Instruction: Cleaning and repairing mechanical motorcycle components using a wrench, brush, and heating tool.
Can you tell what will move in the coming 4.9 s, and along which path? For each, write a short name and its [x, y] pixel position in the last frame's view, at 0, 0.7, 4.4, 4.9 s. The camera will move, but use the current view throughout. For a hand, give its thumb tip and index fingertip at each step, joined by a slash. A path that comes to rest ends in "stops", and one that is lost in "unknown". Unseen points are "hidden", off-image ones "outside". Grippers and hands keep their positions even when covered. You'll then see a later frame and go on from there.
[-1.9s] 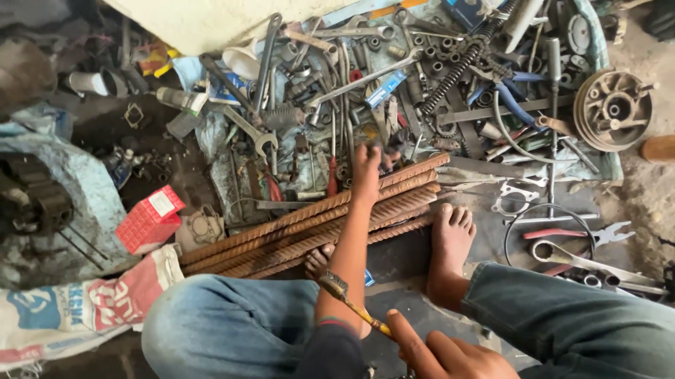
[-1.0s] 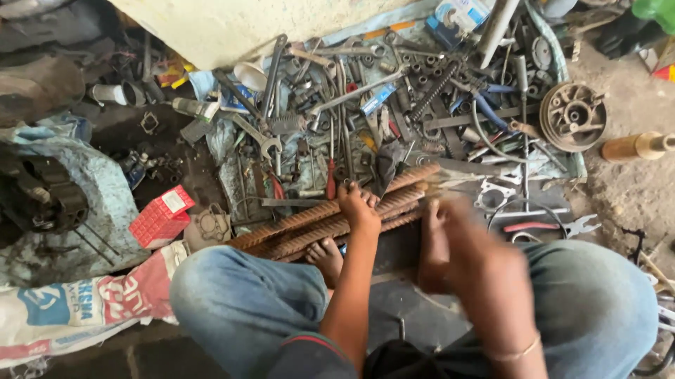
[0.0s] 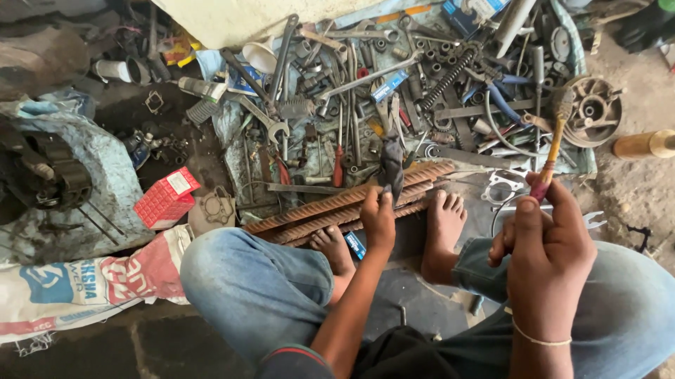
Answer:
dark cloth rag: [391, 168] [384, 152] [376, 149] [376, 149]
left hand: [386, 192]/[388, 196] [358, 167]/[353, 156] [380, 190]/[362, 161] [352, 154]/[350, 153]

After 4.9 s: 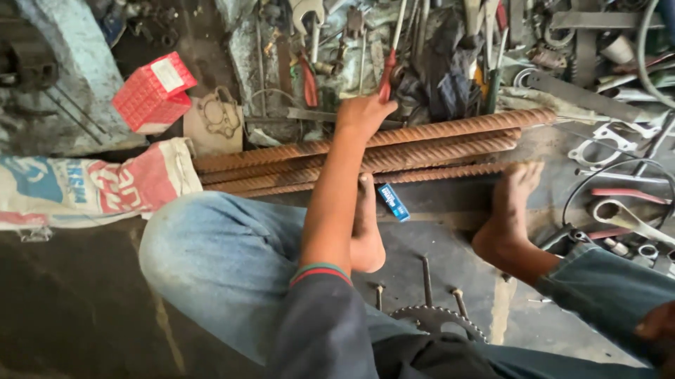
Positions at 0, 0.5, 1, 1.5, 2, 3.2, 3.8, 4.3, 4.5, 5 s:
yellow and pink toothbrush: hidden [656, 231] outside [463, 204] [436, 230] [394, 277] [394, 277] [504, 190] [446, 218] [459, 213]
long flat steel bar tool: [322, 117] [347, 99] [373, 114] [361, 232] [342, 243] [337, 235] [374, 212] [362, 249] [357, 244] [363, 227]
left hand: [386, 106]/[384, 104] [369, 99]/[362, 100] [375, 133]/[373, 114] [337, 174]/[406, 177] [334, 183]/[407, 206] [360, 163]/[405, 187] [398, 189]/[414, 152] [383, 177]/[423, 209] [380, 175]/[411, 217] [365, 171]/[416, 191]

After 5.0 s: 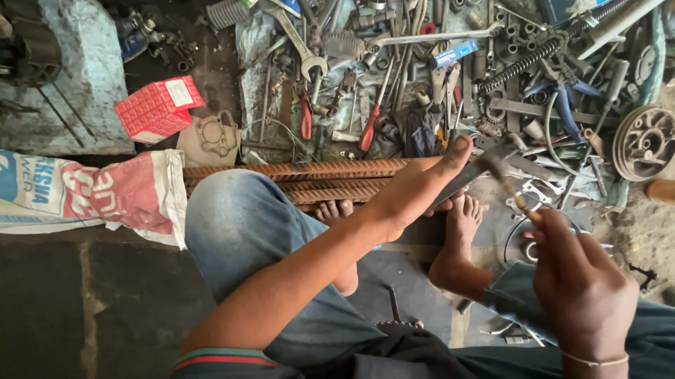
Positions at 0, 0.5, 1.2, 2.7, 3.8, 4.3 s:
yellow and pink toothbrush: [515, 195] [447, 237] [416, 267] [387, 305] [329, 281] [324, 275]
dark cloth rag: [420, 130] [420, 130] [420, 130] [420, 130] [411, 156] [409, 140]
long flat steel bar tool: [451, 189] [424, 205] [416, 187] hidden hidden hidden
left hand: [457, 142]/[471, 177] [452, 138]/[469, 179] [459, 128]/[455, 159] [483, 183]/[470, 152] [388, 145]/[389, 148] [397, 133]/[396, 156]
right hand: [531, 232]/[530, 213] [494, 271]/[479, 242] [463, 291]/[443, 259] [425, 358]/[447, 312] [400, 324]/[385, 279] [375, 302]/[367, 280]

